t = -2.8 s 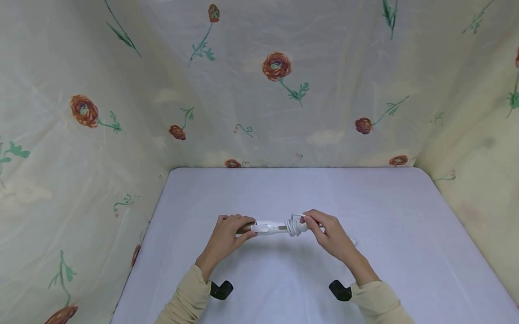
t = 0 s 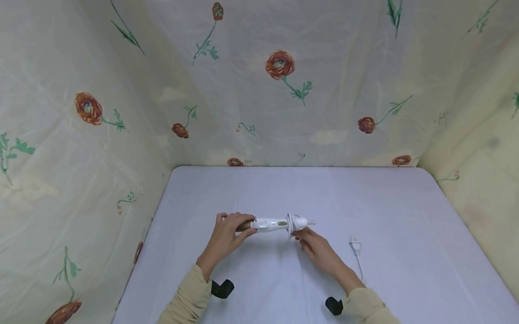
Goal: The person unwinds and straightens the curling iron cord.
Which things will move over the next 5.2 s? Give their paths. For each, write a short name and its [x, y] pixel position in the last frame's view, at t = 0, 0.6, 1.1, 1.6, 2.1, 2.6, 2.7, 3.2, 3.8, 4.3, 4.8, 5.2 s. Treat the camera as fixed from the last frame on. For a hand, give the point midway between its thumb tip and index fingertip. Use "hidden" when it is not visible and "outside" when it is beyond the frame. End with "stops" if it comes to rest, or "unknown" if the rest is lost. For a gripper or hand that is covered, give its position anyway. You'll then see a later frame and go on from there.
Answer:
white curling iron with power cord: [271, 224] [273, 224] [274, 225] [274, 227] [273, 228] [272, 229] [272, 230] [272, 233] [273, 236] [272, 232] [272, 225] [272, 225]
right hand: [303, 232] [299, 239] [300, 244] [302, 245] [308, 236] [312, 223] [313, 220] [315, 211] [316, 212] [312, 223] [308, 228] [309, 232]

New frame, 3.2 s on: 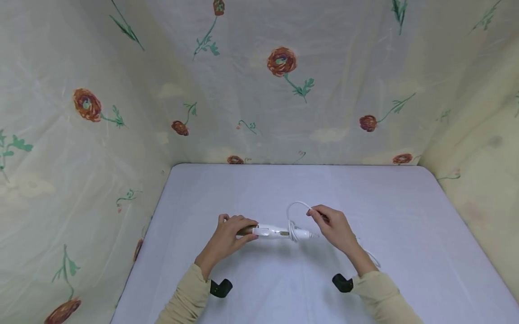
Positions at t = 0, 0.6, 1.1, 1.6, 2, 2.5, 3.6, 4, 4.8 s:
white curling iron with power cord: [272, 231] [273, 235] [272, 231] [272, 224] [273, 223] [271, 220] [271, 218] stops
left hand: [268, 227] [269, 229] [267, 225] [269, 221] [268, 219] [267, 218] stops
right hand: [316, 210] [317, 211] [313, 222] [309, 226] [310, 231] [308, 233] [306, 247] stops

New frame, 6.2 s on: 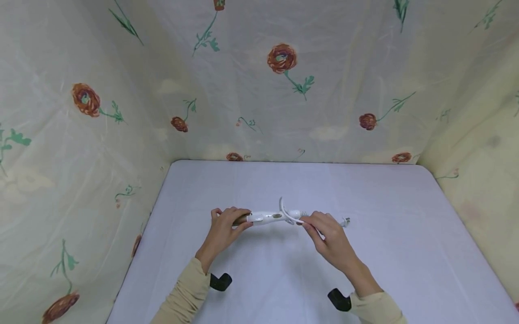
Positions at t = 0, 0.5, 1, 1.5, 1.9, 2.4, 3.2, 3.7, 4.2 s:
right hand: [308, 220] [313, 206] [317, 199] [316, 198] [312, 206] [309, 214] [297, 225] [298, 229] [301, 237]

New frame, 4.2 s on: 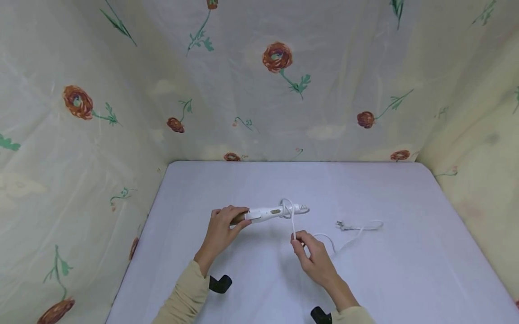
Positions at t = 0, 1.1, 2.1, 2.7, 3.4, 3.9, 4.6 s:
white curling iron with power cord: [265, 213] [266, 223] [264, 225] [266, 221] stops
right hand: [299, 237] [309, 214] [306, 207] [304, 209] [299, 224] [293, 243] [293, 253]

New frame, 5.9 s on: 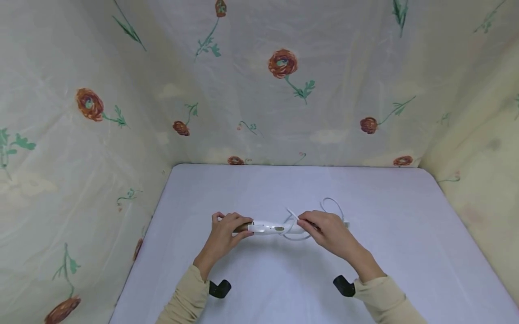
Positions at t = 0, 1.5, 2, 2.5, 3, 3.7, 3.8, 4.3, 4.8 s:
white curling iron with power cord: [268, 228] [271, 230] [270, 225] [269, 222] [271, 222] [269, 227] [269, 230] [271, 240] [272, 242]
left hand: [263, 223] [266, 224] [266, 222] [265, 219] [266, 219] [265, 223] [265, 225] [266, 232] [266, 235]
right hand: [305, 221] [308, 217] [304, 234] [302, 246] [302, 254] [305, 238] [309, 231] [317, 206] [314, 214]

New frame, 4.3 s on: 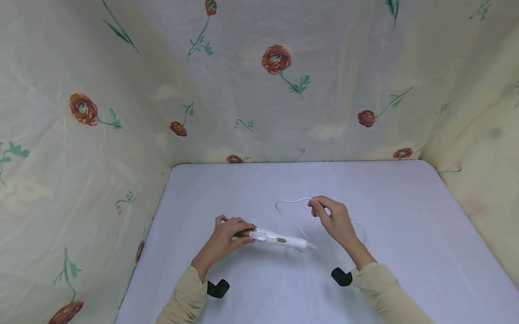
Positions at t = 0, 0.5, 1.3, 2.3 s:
white curling iron with power cord: [271, 238] [272, 240] [271, 216] [275, 216]
left hand: [265, 230] [266, 233] [267, 214] [273, 211]
right hand: [316, 202] [313, 210] [306, 233] [305, 239]

